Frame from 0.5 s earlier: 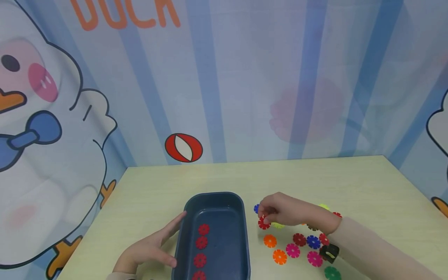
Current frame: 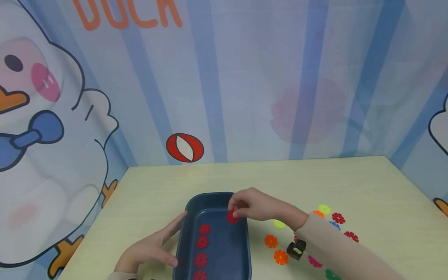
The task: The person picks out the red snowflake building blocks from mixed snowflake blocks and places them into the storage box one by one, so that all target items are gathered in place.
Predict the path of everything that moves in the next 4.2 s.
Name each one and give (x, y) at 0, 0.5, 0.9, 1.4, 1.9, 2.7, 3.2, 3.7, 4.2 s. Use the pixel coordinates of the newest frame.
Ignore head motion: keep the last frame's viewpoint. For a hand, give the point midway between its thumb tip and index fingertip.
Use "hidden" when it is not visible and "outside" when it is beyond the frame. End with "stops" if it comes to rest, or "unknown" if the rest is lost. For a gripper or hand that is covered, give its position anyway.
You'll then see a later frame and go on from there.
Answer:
red snowflake block: (232, 216) (213, 210) (209, 213) (209, 215) (210, 216) stops
right hand: (231, 209) (214, 203) (210, 206) (211, 208) (212, 209) (209, 204) (243, 211) (275, 224) (289, 233)

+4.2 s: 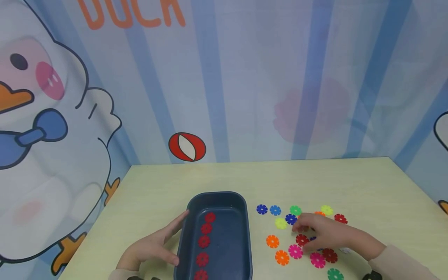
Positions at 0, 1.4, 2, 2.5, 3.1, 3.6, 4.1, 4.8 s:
red snowflake block: (302, 240) (302, 240) (300, 236) (281, 228) (234, 244) (217, 260) (214, 270) (216, 273)
right hand: (291, 234) (293, 236) (292, 231) (277, 223) (232, 236) (217, 250) (215, 260) (218, 264)

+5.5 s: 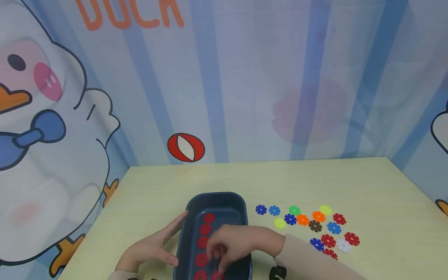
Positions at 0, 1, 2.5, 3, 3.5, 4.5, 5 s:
red snowflake block: (328, 241) (328, 241) (328, 241) (327, 240) (327, 239) (320, 231) (296, 227)
right hand: (216, 255) (291, 215) (316, 234) (317, 235) (317, 234) (308, 222) (288, 219)

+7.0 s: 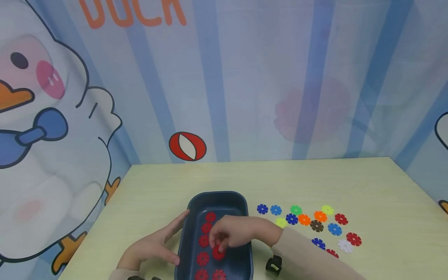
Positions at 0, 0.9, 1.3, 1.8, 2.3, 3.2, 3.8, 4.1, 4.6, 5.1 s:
right hand: (218, 241) (219, 245) (221, 244) (220, 243) (244, 222) (305, 238) (317, 242) (318, 244) stops

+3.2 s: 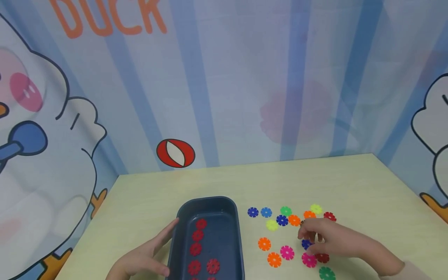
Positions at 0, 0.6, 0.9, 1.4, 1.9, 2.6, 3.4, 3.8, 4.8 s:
red snowflake block: (322, 257) (322, 257) (322, 257) (321, 253) (321, 253) (322, 253) (310, 239) (284, 231) (220, 232)
right hand: (295, 239) (308, 242) (309, 243) (309, 244) (311, 244) (313, 242) (302, 230) (280, 223) (220, 223)

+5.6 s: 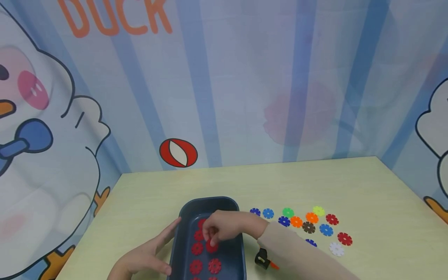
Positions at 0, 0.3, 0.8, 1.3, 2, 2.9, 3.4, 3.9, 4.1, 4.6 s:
right hand: (211, 235) (212, 236) (214, 237) (214, 238) (223, 223) (287, 225) (315, 229) (329, 231) (332, 233) (333, 233)

